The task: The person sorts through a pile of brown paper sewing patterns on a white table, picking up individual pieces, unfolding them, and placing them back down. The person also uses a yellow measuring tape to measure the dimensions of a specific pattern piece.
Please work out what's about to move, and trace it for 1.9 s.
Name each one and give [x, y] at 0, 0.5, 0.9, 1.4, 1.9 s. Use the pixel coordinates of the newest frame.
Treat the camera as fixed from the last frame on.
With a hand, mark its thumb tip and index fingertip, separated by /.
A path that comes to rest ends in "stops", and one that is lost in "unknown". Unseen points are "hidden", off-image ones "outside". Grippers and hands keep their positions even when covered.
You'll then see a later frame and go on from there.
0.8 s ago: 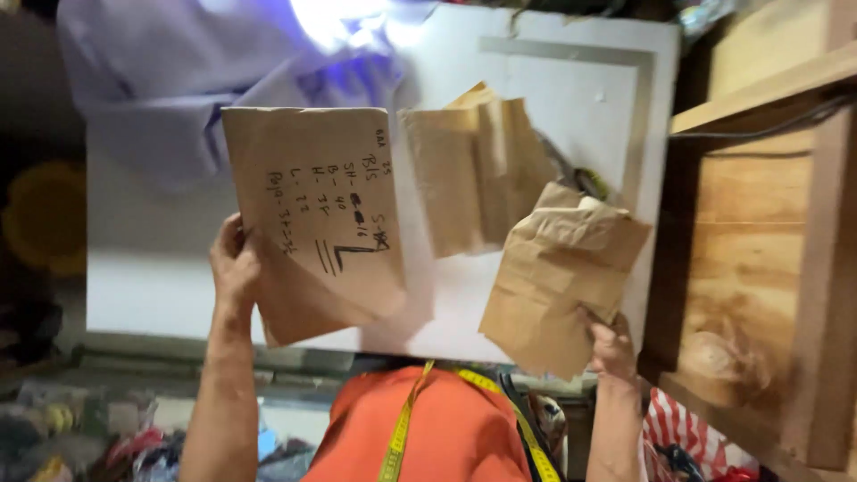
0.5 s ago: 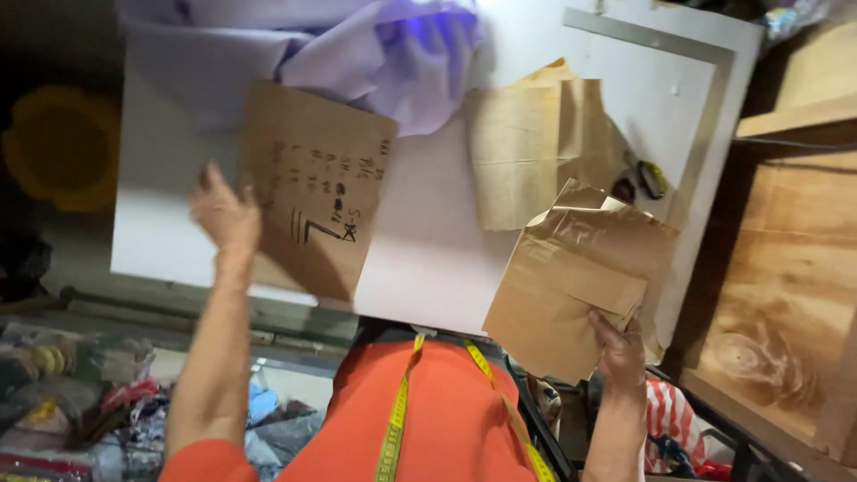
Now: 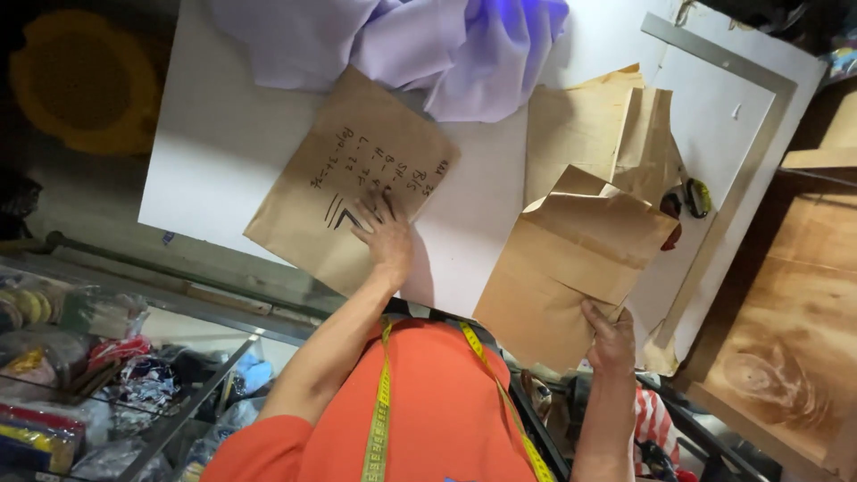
brown envelope with handwriting: [352, 181] [379, 174] [373, 177] [366, 198] [370, 197]
bunch of folded brown paper patterns: [573, 268] [576, 253] [604, 250] [548, 236] [514, 233]
left hand: [398, 238]/[388, 197] [378, 205]/[391, 188] [325, 167]/[322, 159] [404, 228]/[373, 184] [372, 214]/[370, 198]
right hand: [583, 299]/[589, 293] [586, 289]/[599, 273] [606, 289]/[624, 274] [563, 272]/[571, 260] [526, 265]/[532, 256]

